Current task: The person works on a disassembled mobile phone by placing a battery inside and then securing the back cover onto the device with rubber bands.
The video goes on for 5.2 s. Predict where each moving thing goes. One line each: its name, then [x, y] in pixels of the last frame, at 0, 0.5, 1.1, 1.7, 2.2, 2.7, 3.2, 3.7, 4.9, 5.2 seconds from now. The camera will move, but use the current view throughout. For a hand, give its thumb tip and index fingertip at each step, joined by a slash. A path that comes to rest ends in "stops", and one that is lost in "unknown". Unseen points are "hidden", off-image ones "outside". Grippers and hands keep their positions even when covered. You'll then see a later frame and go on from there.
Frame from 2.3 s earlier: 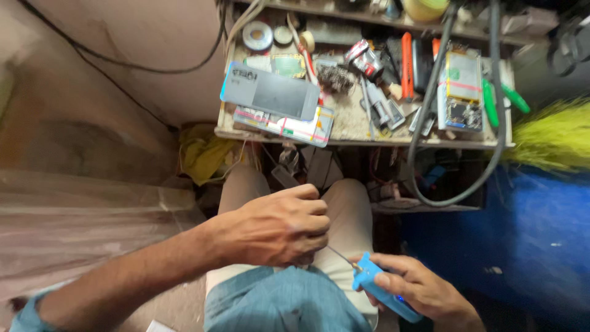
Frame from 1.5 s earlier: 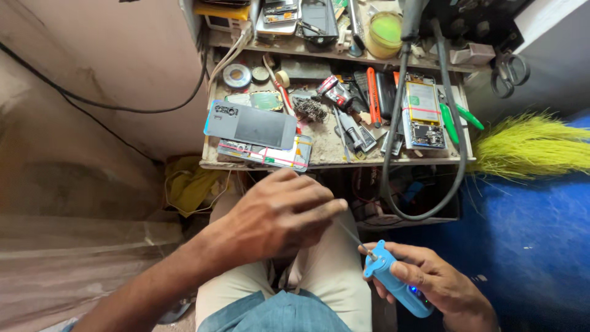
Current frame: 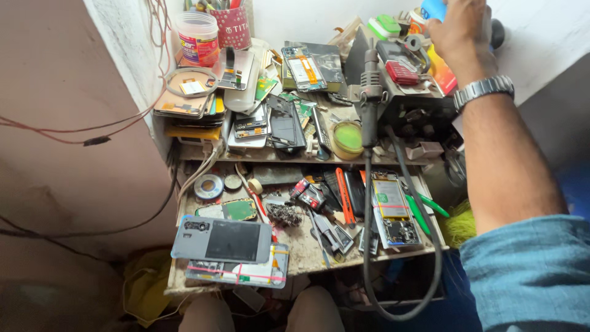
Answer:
blue electric rotary tool: [433, 9] [407, 30] hidden hidden hidden hidden hidden hidden hidden hidden
grey-blue phone back cover: [222, 240] [222, 240] [222, 240] [222, 249] [333, 191] [331, 203] [316, 222] [310, 222] stops
right hand: [430, 22]/[445, 7] [410, 36]/[419, 31] [275, 242]/[270, 206] [244, 251]/[251, 229] [348, 206]/[343, 194] [346, 223]/[346, 207] [331, 245]/[342, 225] [375, 245]/[415, 222] [396, 239]/[418, 224] [381, 240]/[407, 226]

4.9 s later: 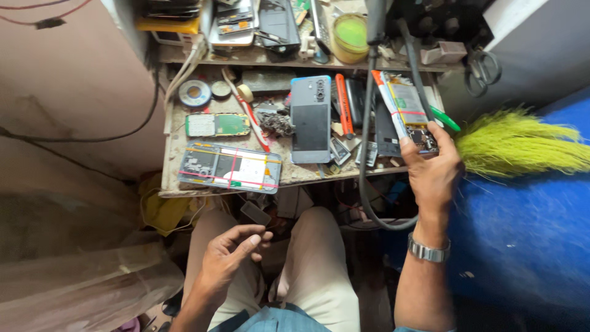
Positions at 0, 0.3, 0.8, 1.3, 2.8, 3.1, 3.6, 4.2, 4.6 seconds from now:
open phone body with grey and white interior: [230, 167] [230, 167] [230, 167] [225, 178] [243, 262] [244, 274] [242, 288] [222, 302] [218, 287]
open phone with yellow-edged battery: [407, 112] [398, 114] [382, 136] stops
yellow rubber band: [231, 155] [231, 155] [231, 155] [225, 164] [255, 241] [264, 248] [273, 254] [262, 273] [255, 260]
pink rubber band: [232, 168] [232, 168] [232, 168] [231, 179] hidden hidden hidden [239, 306] [236, 289]
pink rubber band: [223, 179] [223, 179] [223, 179] [214, 192] hidden hidden [223, 306] [192, 308] [192, 296]
left hand: [256, 239]/[264, 229] [257, 238]/[264, 228] [254, 238]/[262, 227] [244, 238]/[253, 226] [257, 275]/[249, 250] [253, 285]/[252, 256] [252, 304]/[257, 281] [231, 297]/[241, 257] [222, 284]/[233, 242]
right hand: [402, 140]/[428, 127] [386, 143]/[416, 130] [287, 187]/[304, 148] [253, 205]/[259, 155] [258, 247]/[264, 247] [276, 246]/[277, 251] [281, 245]/[283, 253] [270, 267]/[264, 270] [267, 254]/[264, 257]

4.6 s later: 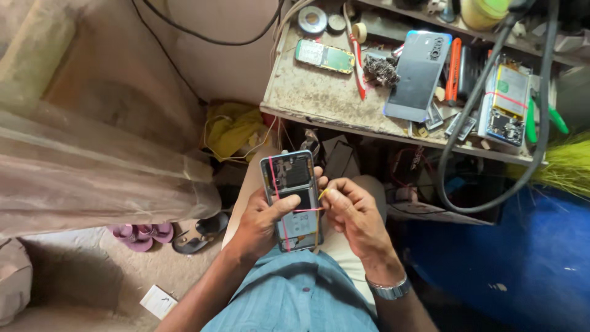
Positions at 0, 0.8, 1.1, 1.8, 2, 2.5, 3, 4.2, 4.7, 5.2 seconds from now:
open phone body with grey and white interior: [292, 201] [305, 213] [313, 227] [303, 225] [301, 210] [300, 194] [309, 185] [301, 216] [293, 172] [302, 182]
yellow rubber band: [322, 195] hidden hidden hidden hidden hidden hidden hidden [313, 169] [316, 202]
pink rubber band: [305, 210] [304, 227] [303, 234] [302, 215] [302, 211] [301, 199] [308, 208] [291, 228] [294, 179] [292, 192]
pink rubber band: [277, 196] [291, 221] [292, 224] [295, 231] [289, 214] [291, 193] [308, 176] hidden [280, 192] [290, 212]
left hand: [295, 201]/[308, 171] [300, 229]/[316, 194] [311, 241]/[322, 202] [296, 239]/[313, 204] [302, 231]/[308, 205] [288, 177]/[314, 156] [310, 213]/[310, 170] [307, 233]/[311, 180] [276, 147]/[321, 145] [291, 162]/[328, 163]
right hand: [333, 194]/[327, 198] [334, 216]/[340, 201] [333, 220]/[343, 200] [329, 217]/[336, 204] [327, 218]/[332, 207] [318, 210]/[320, 194] [309, 189]/[311, 186] [301, 232]/[306, 223] [315, 219]/[319, 204] [304, 197]/[304, 188]

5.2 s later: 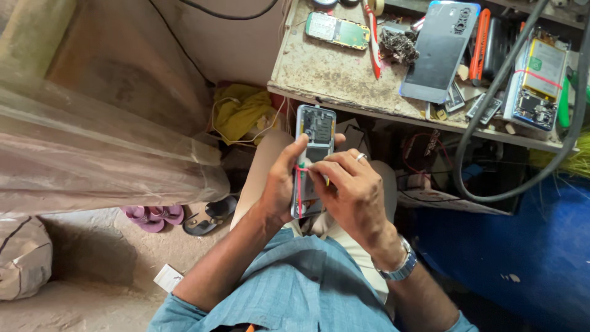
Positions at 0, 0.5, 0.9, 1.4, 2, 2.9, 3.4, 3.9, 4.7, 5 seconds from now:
open phone body with grey and white interior: [313, 159] [319, 168] [318, 174] [306, 165] [273, 158] [282, 92] [319, 36] [332, 35] [271, 25] [240, 83]
yellow rubber band: [327, 180] hidden hidden hidden [308, 199] hidden hidden hidden hidden hidden
pink rubber band: [302, 170] [307, 181] [304, 193] [304, 191] [286, 197] [314, 165] [348, 110] [375, 66] stops
pink rubber band: [300, 191] [309, 203] [307, 210] [299, 203] [272, 204] [292, 142] [320, 62] [332, 56] [356, 72] [365, 78]
left hand: [301, 138]/[340, 139] [312, 145]/[342, 155] [310, 149]/[339, 158] [295, 138]/[325, 139] [245, 130]/[281, 116] [248, 64]/[298, 59] outside/[314, 11] outside [264, 10]/outside [221, 79]/[244, 33]
right hand: [315, 174]/[315, 165] [312, 204]/[324, 184] [293, 238]/[317, 217] [285, 232]/[305, 225] [294, 220]/[315, 210] [317, 159]/[323, 158] [378, 77]/[385, 75] [387, 59]/[393, 38] [359, 79]/[363, 64] [459, 62]/[465, 55]

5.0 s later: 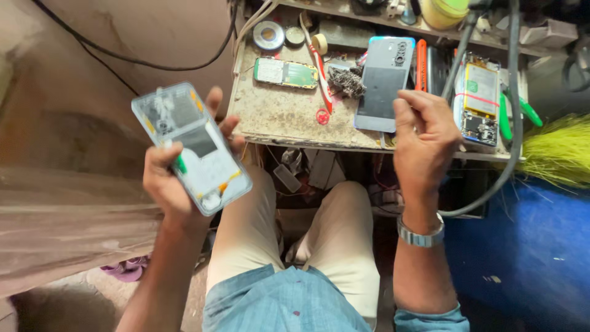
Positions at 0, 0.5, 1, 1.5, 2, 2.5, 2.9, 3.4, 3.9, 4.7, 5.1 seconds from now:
grey-blue phone back cover: [384, 84] [386, 80] [409, 66] [382, 85] [378, 85] [379, 92] stops
open phone body with grey and white interior: [192, 148] [220, 219] [231, 240] [246, 220] [255, 148] [277, 109] [278, 103] [276, 105] [282, 101] [273, 97] [271, 135]
black and red glue tube: hidden hidden [371, 59] [388, 58] [404, 56] [421, 55] [494, 45] [384, 133] [331, 171] [312, 121] [329, 172]
left hand: [172, 146]/[192, 93] [202, 219]/[230, 168] [214, 227]/[246, 211] [235, 196]/[250, 177] [243, 125]/[242, 109] [262, 93]/[250, 76] [270, 91]/[225, 61] [270, 103]/[232, 66] [268, 128]/[274, 130] [248, 119]/[239, 118] [235, 132]/[271, 102]
right hand: [401, 99]/[405, 93] [399, 109]/[411, 93] [425, 96]/[424, 85] [416, 79]/[417, 69] [396, 70]/[392, 52] [420, 65]/[433, 49] [520, 24]/[517, 16] [374, 139]/[373, 119] [326, 182]/[315, 156] [285, 141]/[315, 109] [294, 189]/[323, 153]

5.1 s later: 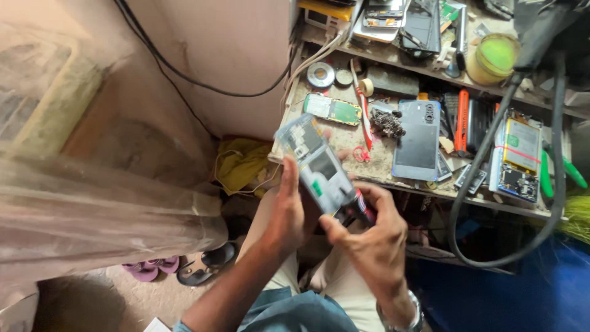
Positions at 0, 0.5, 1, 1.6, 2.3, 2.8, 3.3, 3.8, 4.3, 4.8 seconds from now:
open phone body with grey and white interior: [316, 167] [313, 217] [312, 229] [311, 232] [312, 232] [310, 234] [305, 233] [300, 228] [294, 219] [288, 214]
black and red glue tube: [362, 207] [357, 212] [331, 211] [336, 213] [347, 210] [364, 199] [362, 208] [357, 221] [359, 233] [359, 247]
left hand: [283, 160]/[316, 135] [276, 190]/[333, 176] [282, 206]/[330, 192] [282, 212]/[326, 191] [280, 214]/[331, 208] [276, 219]/[329, 195] [273, 219]/[325, 192] [263, 214]/[311, 175] [253, 205]/[306, 166] [248, 203]/[302, 161]
right hand: [326, 218]/[358, 188] [350, 225]/[355, 206] [321, 216]/[328, 200] [324, 216]/[331, 202] [337, 214]/[342, 200] [356, 201]/[362, 195] [352, 210]/[361, 202] [348, 222]/[356, 213] [348, 234]/[356, 227] [349, 247]/[359, 243]

